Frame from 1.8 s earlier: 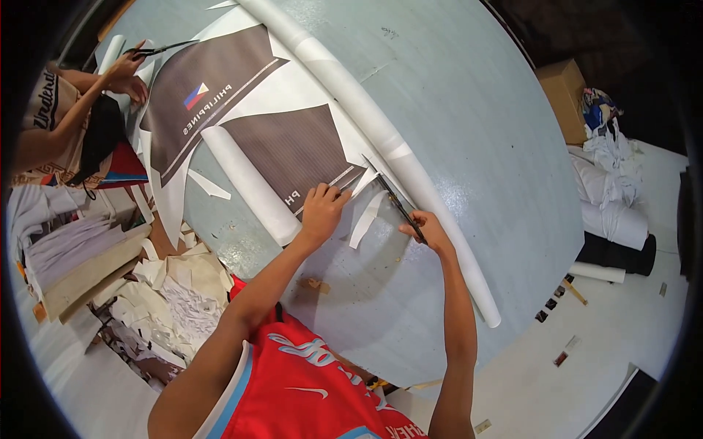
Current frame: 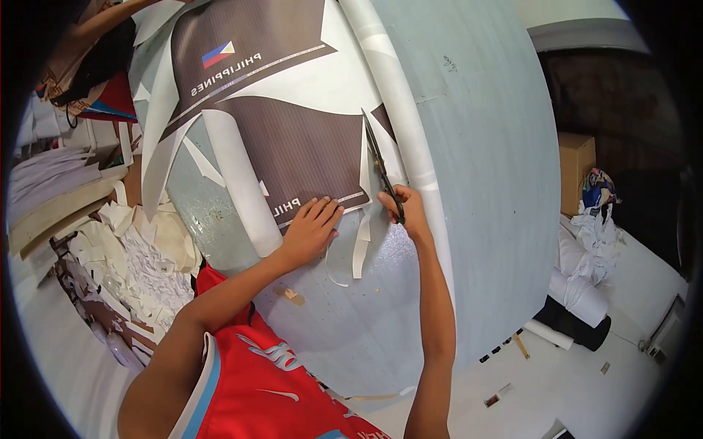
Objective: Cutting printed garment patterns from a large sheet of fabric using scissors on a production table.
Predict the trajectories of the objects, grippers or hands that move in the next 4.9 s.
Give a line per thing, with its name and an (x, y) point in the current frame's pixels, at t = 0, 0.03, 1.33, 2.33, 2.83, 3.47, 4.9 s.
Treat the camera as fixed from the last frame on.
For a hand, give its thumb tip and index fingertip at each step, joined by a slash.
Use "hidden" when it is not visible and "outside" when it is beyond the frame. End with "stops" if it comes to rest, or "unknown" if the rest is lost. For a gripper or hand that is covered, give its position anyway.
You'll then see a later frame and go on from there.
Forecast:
large black-handled scissors: (381, 168) (381, 167) (398, 120) (324, 99) (302, 96) (300, 89) (359, 358)
brown Philippines sleeve panel with white backing: (294, 161) (293, 161) (294, 165) (285, 175) (286, 182) (294, 186) (283, 237)
left hand: (336, 234)/(342, 209) (336, 234)/(342, 209) (338, 240)/(342, 216) (337, 239)/(347, 219) (338, 244)/(346, 230) (344, 247)/(350, 233) (321, 236)/(310, 220)
right hand: (376, 194)/(388, 204) (379, 193)/(390, 203) (428, 150)/(436, 138) (362, 130)/(376, 115) (339, 125)/(356, 108) (337, 115)/(351, 92) (332, 336)/(338, 341)

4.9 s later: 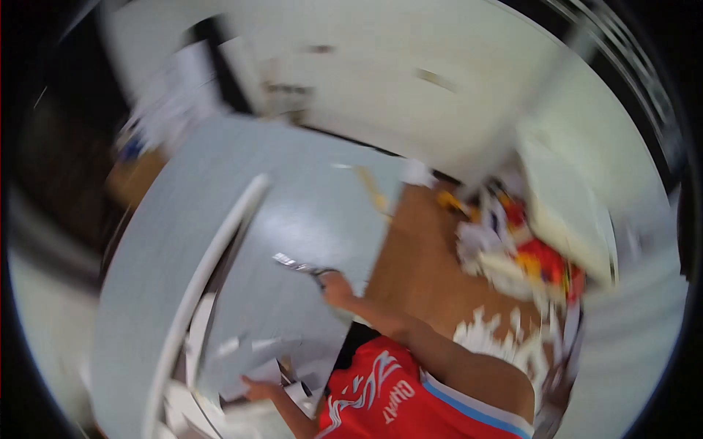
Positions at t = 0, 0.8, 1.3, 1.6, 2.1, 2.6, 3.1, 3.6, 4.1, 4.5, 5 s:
large black-handled scissors: (306, 269) (315, 284) stops
brown Philippines sleeve panel with white backing: (267, 386) (470, 314) (562, 298) (595, 272) (620, 224) (604, 225) (600, 226) (601, 227) (601, 230) (600, 226) (599, 223)
left hand: (242, 372)/(248, 377) (493, 327)/(480, 314) (563, 307)/(558, 297) (579, 289)/(577, 279) (610, 256)/(608, 252) (600, 255)/(597, 255) (598, 255)/(596, 262) (596, 238)/(593, 241) (592, 221)/(591, 214) (595, 231)/(595, 222) (595, 233)/(595, 222)
right hand: (323, 291)/(324, 281) (472, 310)/(457, 310) (556, 302)/(555, 291) (598, 267)/(600, 254) (627, 229)/(630, 218) (605, 224)/(608, 214) (599, 229)/(600, 221) (598, 238)/(600, 232) (600, 238)/(602, 231) (597, 234)/(598, 227) (589, 211)/(590, 203)

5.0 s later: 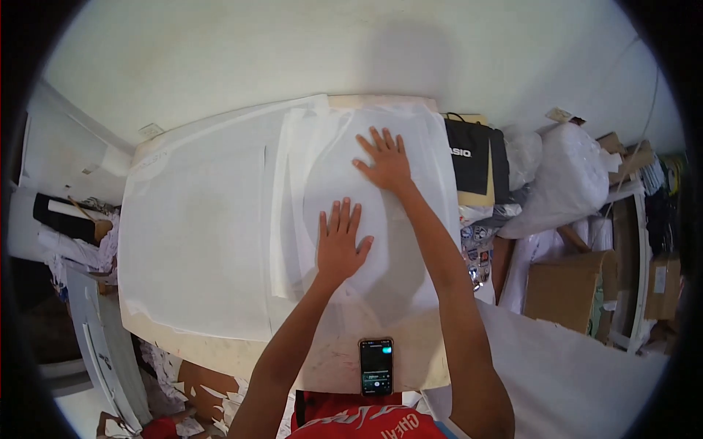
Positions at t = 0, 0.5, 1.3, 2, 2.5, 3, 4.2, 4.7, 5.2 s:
brown Philippines sleeve panel with white backing: (371, 206) (371, 206) (371, 206) (373, 216) (377, 212) (375, 214) (356, 208) (360, 212) (371, 209)
white fabric piece: (368, 206) (368, 206) (368, 206) (368, 206) (396, 203) (409, 195) (373, 206) stops
left hand: (368, 238)/(356, 207) (357, 238)/(342, 208) (354, 233)/(335, 206) (358, 227)/(335, 201) (356, 228)/(334, 201) (347, 227)/(325, 202) (351, 235)/(339, 211) (358, 236)/(343, 211) (344, 296)/(331, 271)
right hand: (357, 163)/(360, 137) (340, 186)/(328, 167) (374, 168)/(379, 142) (392, 254)/(411, 223) (452, 230)/(469, 220) (457, 224)/(470, 212) (350, 168)/(355, 144) (422, 197)/(431, 178) (381, 310)/(382, 295)

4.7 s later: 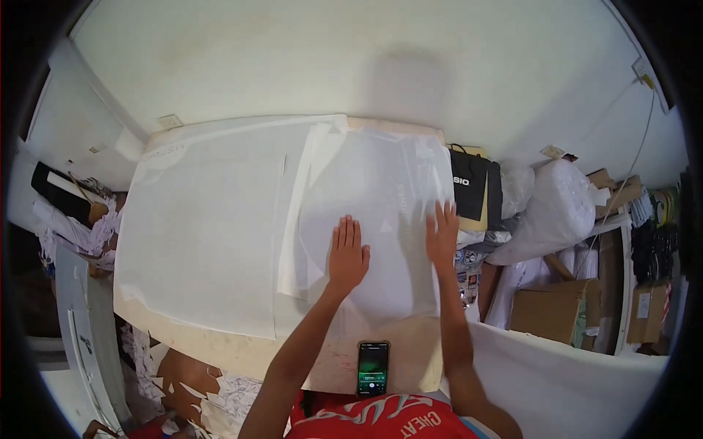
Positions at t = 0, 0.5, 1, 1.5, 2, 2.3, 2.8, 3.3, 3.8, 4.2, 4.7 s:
large black-handled scissors: hidden (87, 338) (87, 338) (87, 338) (87, 338) (87, 338) (87, 338) (88, 341) (92, 332) (95, 337) (101, 372)
left hand: (365, 246)/(354, 222) (350, 299)/(342, 274) (243, 391)/(247, 391) (247, 401)/(249, 400) (167, 386)/(170, 387) (118, 385)/(118, 388) (101, 373)/(97, 374) (155, 417)/(162, 415) (125, 420)/(123, 422) (126, 419)/(128, 430) (110, 412)/(108, 416)
right hand: (426, 216)/(436, 201) (383, 314)/(385, 300) (225, 379)/(223, 368) (186, 391)/(190, 379) (118, 351)/(119, 343) (99, 352)/(96, 342) (102, 350)/(97, 341) (98, 348)/(97, 343) (102, 341)/(100, 333) (105, 343)/(102, 337) (104, 370)/(105, 369)

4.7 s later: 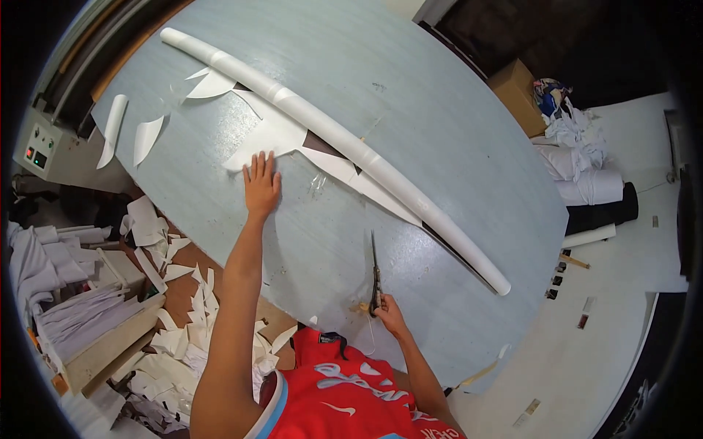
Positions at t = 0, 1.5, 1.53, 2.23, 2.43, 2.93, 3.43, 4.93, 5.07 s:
large black-handled scissors: (376, 279) (287, 149) (286, 148) (270, 143) (267, 144) (389, 310) (415, 370) (410, 340) (415, 339)
long roll of printed pattern paper: (343, 140) (343, 140) (343, 140) (343, 140) (343, 140) (343, 140) (329, 156) (321, 198) (339, 184)
triangular white paper offcut: (264, 143) (237, 148) (237, 147) (230, 151) (231, 154) (201, 203) hidden hidden hidden
left hand: (276, 171)/(267, 149) (277, 173)/(250, 157) (276, 173)/(249, 157) (275, 172)/(246, 159) (277, 170)/(248, 158) (248, 200)/(231, 197) (293, 162)/(292, 167) (330, 179)/(317, 181) (362, 157)/(354, 150)
right hand: (375, 308)/(376, 297) (296, 163)/(312, 170) (294, 163)/(310, 169) (270, 155)/(288, 160) (273, 161)/(291, 166) (379, 336)/(393, 335) (399, 375)/(398, 384) (392, 359)/(400, 358) (394, 359)/(402, 357)

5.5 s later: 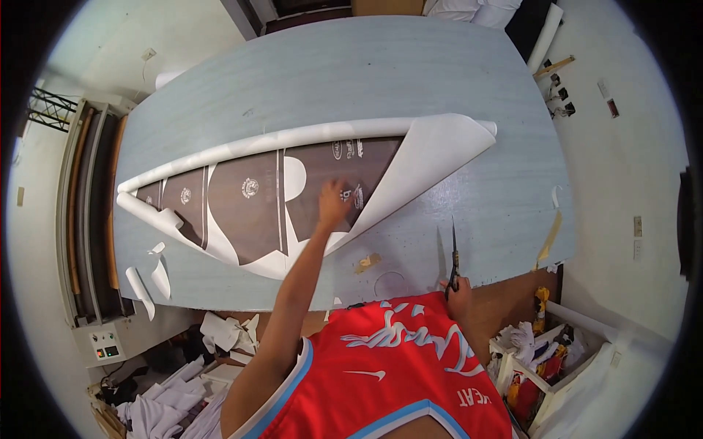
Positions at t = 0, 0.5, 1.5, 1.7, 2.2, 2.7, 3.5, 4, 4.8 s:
large black-handled scissors: (455, 259) (457, 245) hidden hidden (369, 268) (434, 255) stops
long roll of printed pattern paper: (302, 135) (302, 135) (302, 135) (302, 135) (302, 135) (302, 135) (302, 135) (302, 135) (259, 112)
orange infrared thermometer: hidden hidden outside outside outside outside (284, 201) (285, 204) (285, 157)
left hand: (351, 195)/(346, 178) (400, 249)/(415, 247) (283, 324)/(272, 324) (238, 417)/(232, 417) outside outside (305, 206)/(304, 190) (226, 246)/(207, 248) (285, 161)/(269, 153)
right hand: (449, 286)/(454, 283) (442, 271)/(453, 270) (323, 206)/(324, 197) (278, 223)/(279, 214) (325, 286)/(332, 276) (340, 312)/(348, 301) (337, 295)/(343, 271) (339, 298)/(347, 274) (341, 304)/(348, 280)

